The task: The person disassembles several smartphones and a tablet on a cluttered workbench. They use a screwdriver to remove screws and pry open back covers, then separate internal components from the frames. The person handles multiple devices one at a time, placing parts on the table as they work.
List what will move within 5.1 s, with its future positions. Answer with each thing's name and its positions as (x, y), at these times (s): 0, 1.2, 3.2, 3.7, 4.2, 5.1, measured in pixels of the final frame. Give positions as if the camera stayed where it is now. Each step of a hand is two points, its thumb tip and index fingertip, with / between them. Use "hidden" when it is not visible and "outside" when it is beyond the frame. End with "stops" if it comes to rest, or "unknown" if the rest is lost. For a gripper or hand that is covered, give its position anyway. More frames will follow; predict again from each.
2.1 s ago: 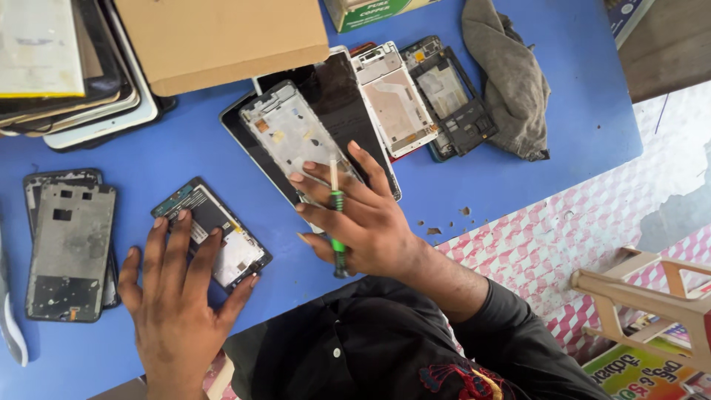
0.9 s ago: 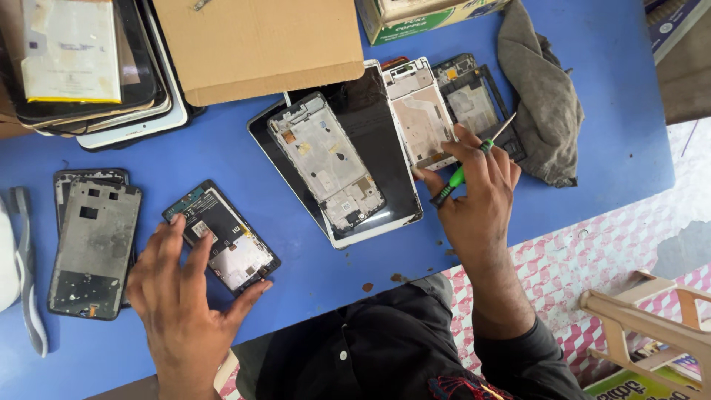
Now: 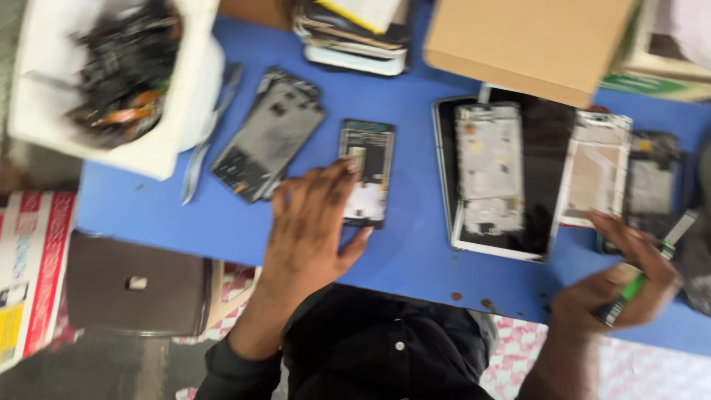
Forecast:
green-handled screwdriver: (642, 278) hidden (453, 252) (453, 263) (416, 265) (411, 254)
blue smartphone body: hidden hidden outside (337, 256) (337, 217) (345, 195)
blue phone back cover: hidden hidden outside (287, 126) (339, 214) (347, 195)
left hand: (367, 230)/(351, 175) (370, 233)/(359, 201) outside (344, 279)/(338, 205) (323, 219)/(307, 137) (374, 268)/(294, 137)

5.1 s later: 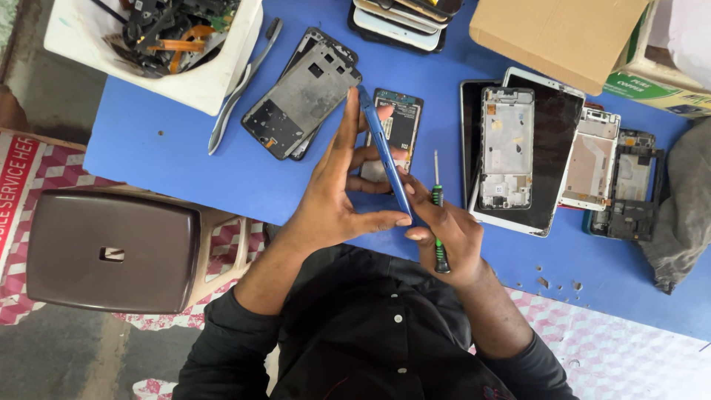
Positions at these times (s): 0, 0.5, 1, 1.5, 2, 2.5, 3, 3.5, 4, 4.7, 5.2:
green-handled screwdriver: (439, 213) (438, 221) (436, 223) (436, 225) (438, 225) (440, 227) (436, 230) (439, 230) (440, 232) (451, 215) (534, 227)
blue smartphone body: (384, 153) (377, 153) (376, 154) (377, 157) (377, 155) (379, 155) (374, 150) (373, 152) (366, 159) (353, 178) (350, 161)
blue phone back cover: (387, 153) (378, 151) (378, 151) (379, 154) (380, 153) (382, 153) (378, 149) (378, 150) (374, 152) (374, 166) (460, 147)
left hand: (408, 222)/(346, 91) (405, 211)/(335, 97) (402, 205)/(337, 94) (402, 208)/(339, 99) (404, 213)/(342, 100) (404, 218)/(338, 101) (406, 225)/(338, 100) (402, 220)/(332, 101) (399, 216)/(325, 102) (384, 218)/(360, 119) (356, 175)/(358, 134)
right hand: (402, 227)/(410, 189) (408, 221)/(411, 189) (405, 225)/(411, 192) (400, 231)/(407, 199) (399, 232)/(408, 201) (408, 225)/(414, 195) (400, 224)/(407, 203) (406, 222)/(410, 201) (412, 217)/(412, 195) (393, 247)/(427, 182) (490, 227)/(518, 198)

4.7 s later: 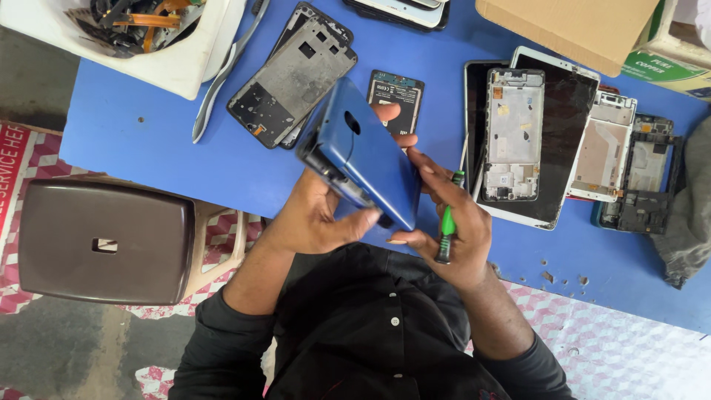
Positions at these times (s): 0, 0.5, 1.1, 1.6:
green-handled screwdriver: (452, 207) (542, 221) (640, 213) (592, 246)
blue smartphone body: (347, 167) (344, 149) (337, 160) (349, 155)
blue phone back cover: (370, 153) (463, 133) (571, 150) (551, 137)
left hand: (379, 210)/(353, 102) (350, 163)/(352, 120) (311, 138)/(343, 114) (297, 128)/(371, 120)
right hand: (390, 241)/(426, 171) (494, 221)/(525, 189) (618, 175)/(620, 182) (611, 272)/(592, 198)

